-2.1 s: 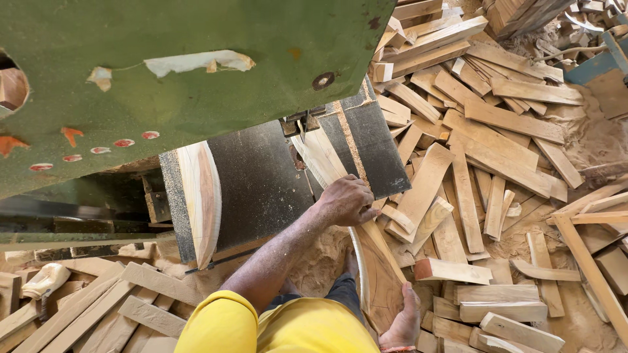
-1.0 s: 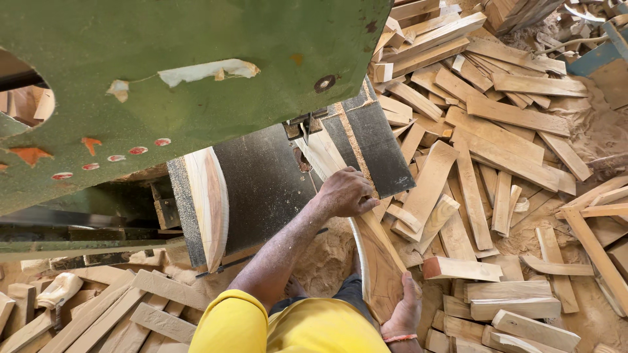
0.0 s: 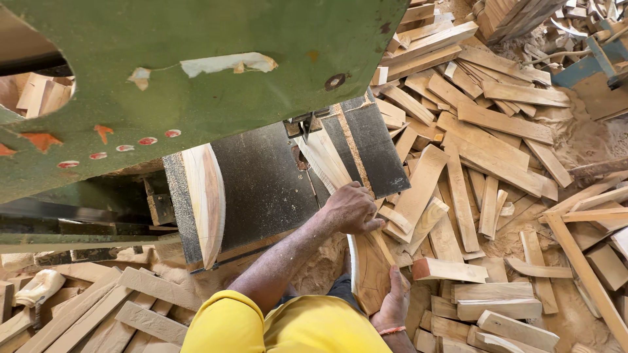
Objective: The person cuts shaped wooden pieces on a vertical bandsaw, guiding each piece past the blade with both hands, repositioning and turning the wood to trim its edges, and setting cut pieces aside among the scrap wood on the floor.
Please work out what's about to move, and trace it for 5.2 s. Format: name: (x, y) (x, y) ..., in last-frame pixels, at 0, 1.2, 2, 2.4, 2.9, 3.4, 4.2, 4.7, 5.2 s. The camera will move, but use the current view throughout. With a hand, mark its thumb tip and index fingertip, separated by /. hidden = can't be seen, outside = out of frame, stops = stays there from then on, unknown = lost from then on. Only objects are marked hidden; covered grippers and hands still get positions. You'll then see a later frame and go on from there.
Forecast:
curved wooden workpiece: (353, 211) (351, 209) (345, 197) (338, 175) (341, 178) (340, 175) (336, 175) stops
left hand: (385, 226)/(358, 221) (380, 220)/(355, 214) (344, 255)/(334, 254) (363, 253)/(339, 225) (371, 263)/(348, 239) (363, 259)/(343, 238) (359, 263)/(341, 240) (358, 260)/(338, 238) (353, 258)/(334, 235)
right hand: (396, 267)/(385, 260) (391, 262)/(383, 256) (383, 243)/(385, 234) (333, 194)/(339, 161) (337, 196)/(338, 157) (334, 192)/(335, 155) (332, 195)/(336, 158) (330, 194)/(337, 154) (326, 191)/(333, 150)

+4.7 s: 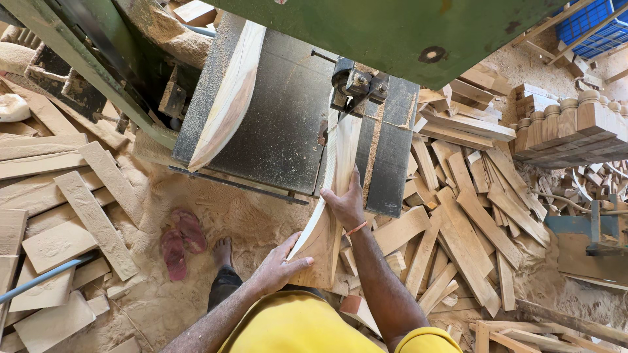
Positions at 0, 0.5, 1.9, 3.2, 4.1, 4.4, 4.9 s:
curved wooden workpiece: (339, 176) (338, 174) (334, 173) (333, 174) (331, 160) stops
left hand: (312, 260)/(304, 233) (309, 255)/(302, 228) (301, 252)/(297, 226) (293, 253)/(292, 224) (297, 226)/(301, 209) (295, 232)/(297, 216) (288, 219)/(271, 198)
right hand: (323, 190)/(349, 162) (321, 186)/(347, 156) (317, 185)/(346, 157) (314, 185)/(344, 158) (315, 162)/(350, 142) (315, 169)/(347, 149) (329, 155)/(341, 142)

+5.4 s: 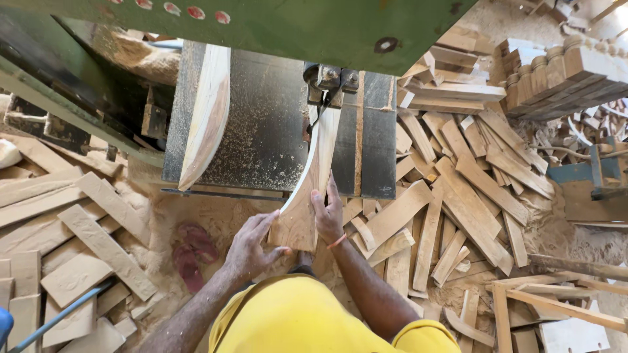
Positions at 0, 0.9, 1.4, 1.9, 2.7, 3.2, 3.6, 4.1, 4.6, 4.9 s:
left hand: (289, 252)/(276, 210) (290, 237)/(274, 196) (291, 234)/(274, 193) (293, 234)/(277, 193) (292, 236)/(282, 194) (289, 238)/(285, 195) (289, 237)/(283, 195) (290, 233)/(285, 192) (291, 226)/(285, 187) (291, 224)/(285, 184)
right hand: (315, 192)/(328, 170) (312, 177)/(327, 156) (312, 175)/(327, 153) (313, 173)/(327, 152) (318, 209)/(327, 191) (318, 205)/(327, 191) (317, 204)/(326, 190) (319, 200)/(327, 186) (319, 195)/(328, 181) (319, 191)/(328, 177)

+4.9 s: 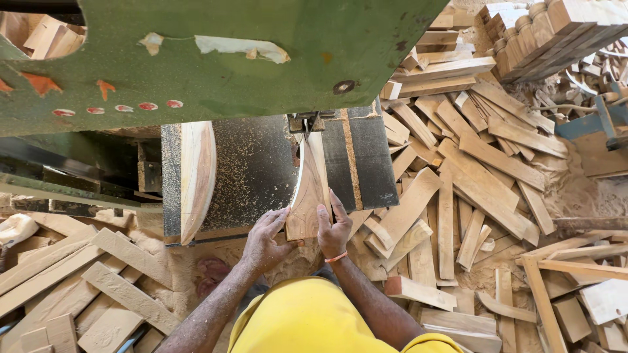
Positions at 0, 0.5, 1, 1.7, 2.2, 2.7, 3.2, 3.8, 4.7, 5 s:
curved wooden workpiece: (312, 176) (312, 175) (313, 174) (314, 172) (313, 167) (313, 163) (313, 159) (313, 154) (315, 151) (316, 148)
left hand: (301, 245)/(287, 206) (305, 239)/(287, 200) (306, 233)/(289, 196) (307, 235)/(292, 198) (310, 224)/(293, 190) (311, 218)/(293, 184) (312, 213)/(293, 179) (316, 205)/(295, 173) (322, 201)/(299, 172) (323, 196)/(300, 169)
right hand: (321, 206)/(328, 190) (323, 200)/(328, 185) (323, 195)/(329, 181) (328, 195)/(333, 180) (329, 184)/(333, 172) (328, 177)/(333, 166) (329, 170)/(333, 160) (331, 161)/(333, 151) (335, 156)/(336, 146) (334, 151)/(335, 141)

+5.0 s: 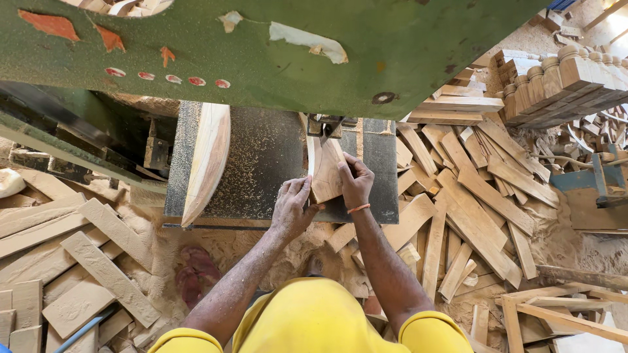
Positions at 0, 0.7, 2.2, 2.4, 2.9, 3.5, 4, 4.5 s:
curved wooden workpiece: (325, 157) (326, 159) (323, 152) (324, 149) (325, 149) stops
left hand: (324, 205)/(306, 175) (318, 212)/(307, 182) (329, 201)/(308, 177) (329, 197)/(309, 172) (334, 192)/(312, 169) (335, 185)/(314, 164) (333, 192)/(314, 174) (337, 181)/(313, 161)
right hand: (342, 163)/(343, 154) (343, 170)/(344, 162) (342, 155)/(342, 150) (341, 150)/(340, 146) (343, 145)/(342, 141) (341, 136)/(340, 133) (342, 141)/(340, 141) (339, 130)/(338, 131)

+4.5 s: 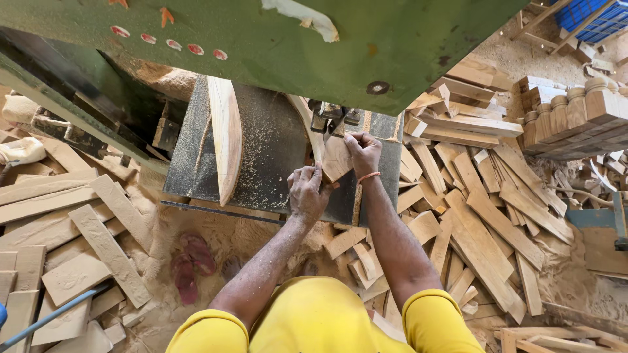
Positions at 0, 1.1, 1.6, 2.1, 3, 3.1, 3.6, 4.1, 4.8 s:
curved wooden workpiece: (332, 147) (330, 143) (331, 143) (329, 139) (329, 141) (329, 143) (329, 140) (336, 137) (369, 171)
left hand: (339, 184)/(317, 162) (340, 180)/(318, 160) (341, 175)/(319, 158) (341, 169)/(319, 152) (319, 114)/(305, 120) (320, 112)/(304, 122) (314, 102)/(308, 109) (309, 93)/(293, 88) (253, 69)/(253, 74)
right hand: (347, 135)/(346, 136) (346, 128)/(346, 130) (344, 122)/(347, 131) (344, 119)/(345, 124) (344, 121)/(347, 126) (345, 122)/(343, 121) (340, 111)/(339, 116) (347, 108)/(348, 115) (393, 190)/(391, 198)

